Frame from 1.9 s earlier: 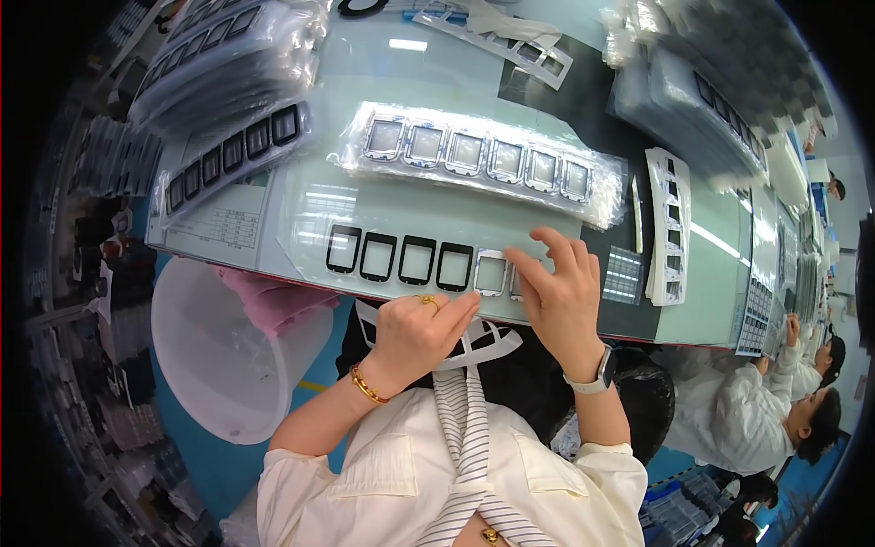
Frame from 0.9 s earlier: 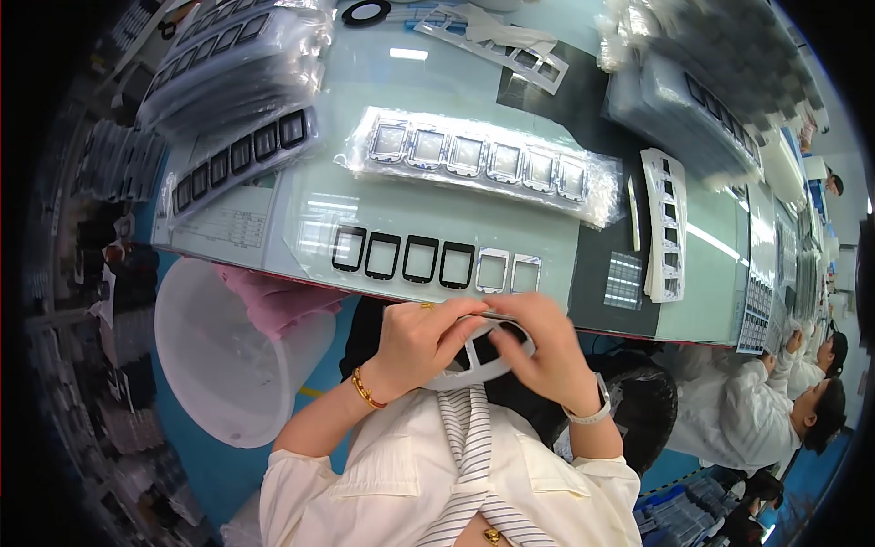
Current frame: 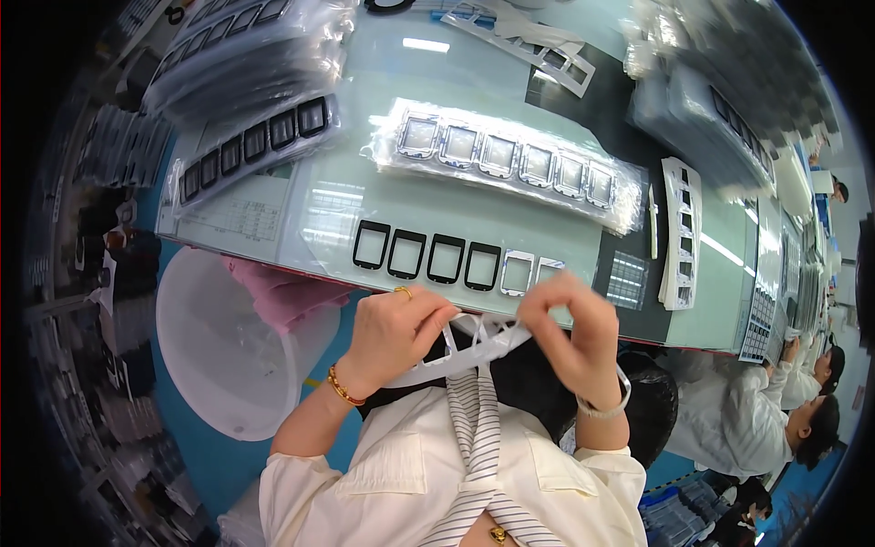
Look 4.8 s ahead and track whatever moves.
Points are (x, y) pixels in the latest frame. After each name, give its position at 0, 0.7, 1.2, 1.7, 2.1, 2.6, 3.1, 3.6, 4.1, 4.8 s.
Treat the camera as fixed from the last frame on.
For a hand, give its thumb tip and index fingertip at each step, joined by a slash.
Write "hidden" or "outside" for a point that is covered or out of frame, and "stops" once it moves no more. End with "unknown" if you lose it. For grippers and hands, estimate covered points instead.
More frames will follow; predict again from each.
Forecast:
white backing sheet with cutouts: (451, 350) (452, 342) (453, 341) (456, 342) (458, 343) (458, 344) (460, 349) (470, 364) (449, 357) (433, 339)
white adhesive frame: (492, 331) (483, 269) stops
white adhesive frame: hidden hidden hidden hidden hidden hidden hidden hidden (454, 349) (445, 263)
left hand: (448, 310)/(445, 307) (463, 311)/(465, 297) (463, 308)/(467, 292) (479, 312)/(486, 298) (481, 309)/(487, 296) (481, 308)/(488, 296) (481, 327)/(485, 301) (479, 350)/(480, 309) (442, 329)/(438, 321) (432, 305)/(433, 292)
right hand: (523, 314)/(525, 309) (507, 254)/(509, 250) (507, 255)/(509, 250) (505, 256)/(507, 251) (507, 251)/(509, 247) (528, 264)/(511, 244) (579, 265)/(580, 252) (521, 327)/(516, 297) (481, 324)/(475, 313) (480, 247)/(482, 245)

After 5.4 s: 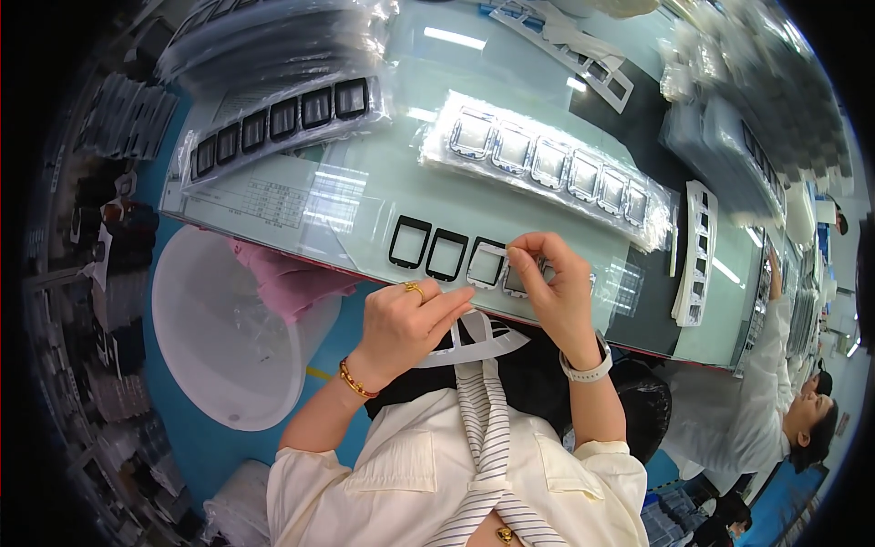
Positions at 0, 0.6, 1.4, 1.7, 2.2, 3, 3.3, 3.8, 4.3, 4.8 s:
white backing sheet with cutouts: (462, 341) (461, 338) (472, 338) (467, 338) (467, 338) (462, 349) (457, 349) (436, 335) (432, 329) (431, 327)
white adhesive frame: hidden hidden hidden hidden hidden (463, 344) (457, 343) (456, 261) (444, 259) (445, 258)
left hand: (463, 305)/(469, 290) (463, 294)/(467, 284) (469, 304)/(479, 292) (461, 297)/(469, 285) (460, 295)/(466, 286) (450, 327)/(455, 308) (445, 317)/(447, 311) (423, 301)/(429, 291) (425, 298)/(432, 285) (424, 297)/(431, 281)
right hand: (514, 252)/(515, 247) (512, 252)/(515, 245) (515, 253)/(516, 245) (514, 249)/(514, 242) (525, 260)/(512, 244) (494, 324)/(487, 314) (484, 319)/(479, 307) (496, 252)/(496, 249) (479, 242)/(481, 240) (479, 244)/(482, 240)

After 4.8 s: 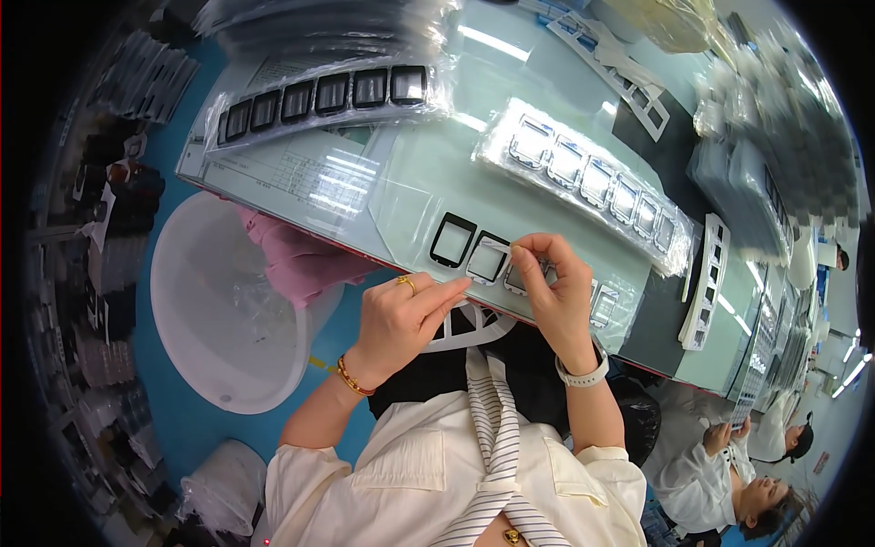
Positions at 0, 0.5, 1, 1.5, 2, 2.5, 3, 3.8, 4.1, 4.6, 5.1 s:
white backing sheet with cutouts: (461, 328) (457, 327) (464, 332) (466, 333) (465, 335) (487, 343) (473, 337) (430, 329) (429, 328) (435, 326) (443, 330)
white adhesive frame: hidden hidden hidden hidden hidden (474, 342) (464, 333) (448, 243) stops
left hand: (456, 298)/(466, 282) (457, 294)/(467, 280) (470, 302)/(487, 287) (472, 302)/(488, 286) (473, 302)/(486, 287) (462, 333)/(455, 306) (457, 319)/(449, 319) (441, 290)/(436, 276) (439, 289)/(439, 274) (440, 287)/(445, 268) (450, 287)/(457, 271)
right hand: (517, 250)/(519, 247) (517, 250)/(519, 247) (516, 252)/(520, 247) (516, 246)/(520, 240) (530, 268)/(518, 241) (499, 325)/(491, 307) (481, 318)/(481, 307) (485, 232)/(488, 229) stops

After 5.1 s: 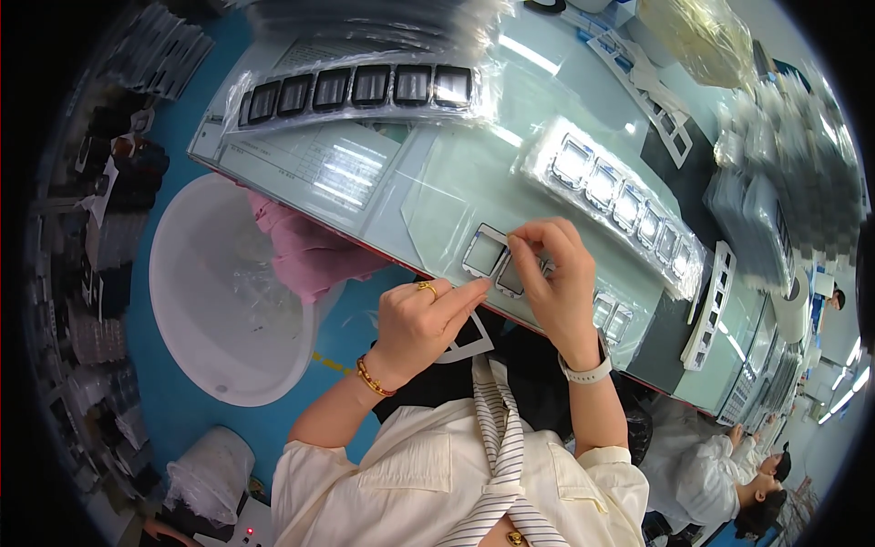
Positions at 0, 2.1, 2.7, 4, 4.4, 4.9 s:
clear strip of six black frames: (555, 293) (555, 293) (555, 293) (555, 293) (555, 293) (592, 291)
white adhesive frame: (578, 300) (578, 300) (578, 300) (578, 300) (578, 300) (600, 299)
white adhesive frame: (550, 285) (550, 285) (550, 285) (550, 285) (550, 285) (578, 283)
white adhesive frame: (513, 276) (513, 276) (513, 276) (513, 276) (513, 276) (546, 267)
white adhesive frame: (484, 253) (497, 259) (497, 259) (497, 259) (497, 259) (517, 255)
left hand: (474, 297)/(483, 281) (217, 161)/(216, 165) (502, 303)/(512, 292) (506, 287)/(527, 240) (452, 256)/(456, 194) (458, 247)/(470, 175)
right hand: (514, 243)/(519, 237) (604, 425)/(606, 416) (612, 298)/(637, 288) (558, 314)/(590, 271) (615, 324)/(644, 306) (668, 343)/(678, 351)

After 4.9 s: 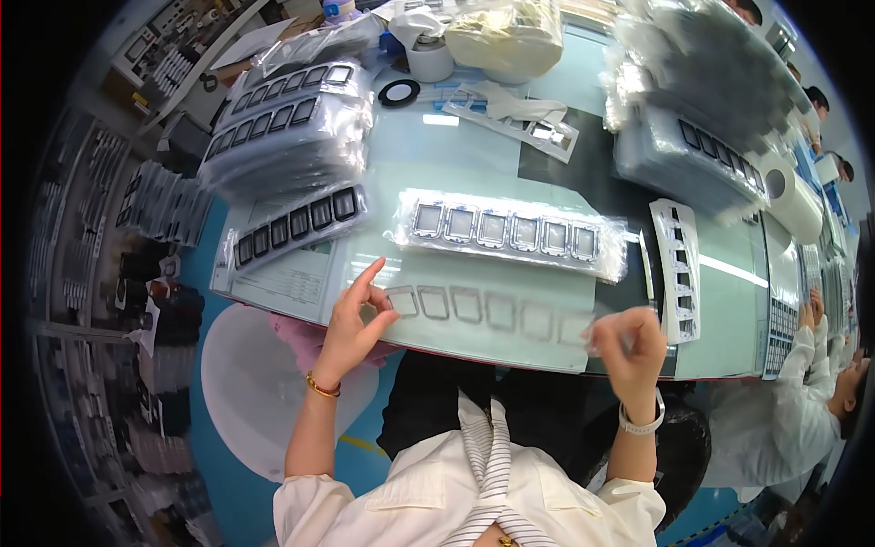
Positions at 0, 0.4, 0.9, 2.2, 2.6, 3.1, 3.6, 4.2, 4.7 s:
clear strip of six black frames: (485, 309) (510, 233) stops
white adhesive frame: (502, 313) (527, 235) stops
white adhesive frame: (468, 306) (494, 229) stops
white adhesive frame: (433, 304) (461, 225) stops
white adhesive frame: (402, 302) (429, 221) stops
clear strip of six black frames: (291, 227) (291, 227) (291, 227) (289, 236) (362, 293) (470, 315) (471, 316) (469, 315) (479, 325)
left hand: (391, 312)/(378, 259) (408, 222)/(394, 186) (407, 221)/(409, 201) (341, 239)/(331, 199) (413, 314)/(414, 267) (535, 364)/(545, 332) (542, 358)/(549, 352) (541, 356)/(545, 352) (530, 313)/(533, 315)
right hand: (594, 326)/(606, 330) (612, 236)/(620, 239) (632, 239)/(640, 232) (558, 336)/(559, 332) (555, 335)/(557, 332) (569, 354)/(572, 348) (561, 362)/(566, 357) (556, 359)/(565, 356) (574, 360)/(582, 354)

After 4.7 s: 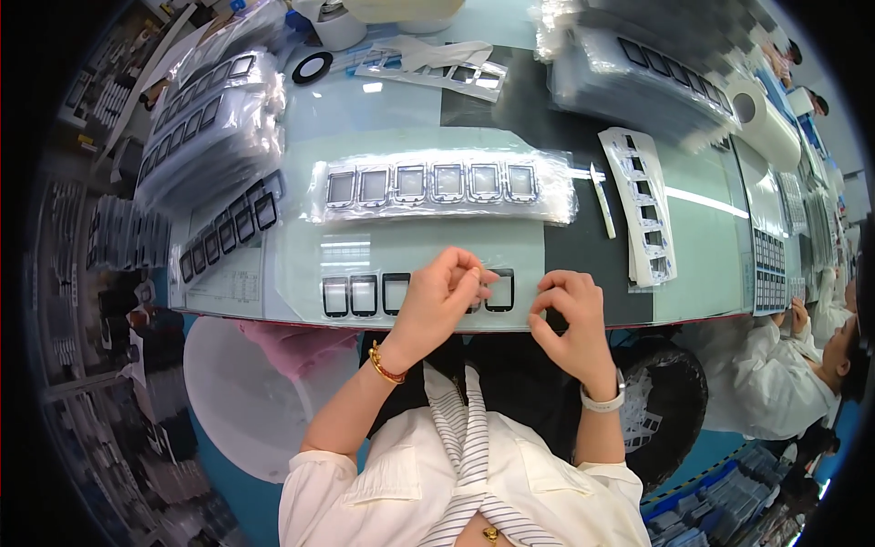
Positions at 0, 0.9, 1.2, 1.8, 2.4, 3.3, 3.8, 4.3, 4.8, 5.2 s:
clear protective film: (416, 283) (255, 301) (253, 301) (227, 316) hidden hidden hidden hidden hidden hidden
white backing sheet with cutouts: (643, 204) (643, 204) (643, 204) (643, 204) (639, 196) (429, 372) (437, 387) (453, 384) (449, 371) (449, 371)
white adhesive frame: hidden hidden hidden hidden hidden (468, 355) (476, 367) (505, 370) (503, 294) (501, 294)
left hand: (473, 270)/(479, 272) (199, 318)/(200, 305) (196, 321)/(197, 314) (188, 319)/(194, 305) (161, 345)/(158, 325) (435, 348)/(443, 302) (449, 344)/(456, 337) (461, 329)/(456, 330) (487, 342)/(490, 327) (486, 338)/(492, 321)
right hand: (533, 315)/(541, 308) (540, 280)/(548, 279) (541, 280)/(550, 280) (547, 276)/(558, 276) (648, 243)/(656, 237) (487, 359)/(476, 340) (496, 352)/(487, 345) (530, 369)/(531, 370) (527, 278)/(527, 274) (523, 277)/(523, 274)

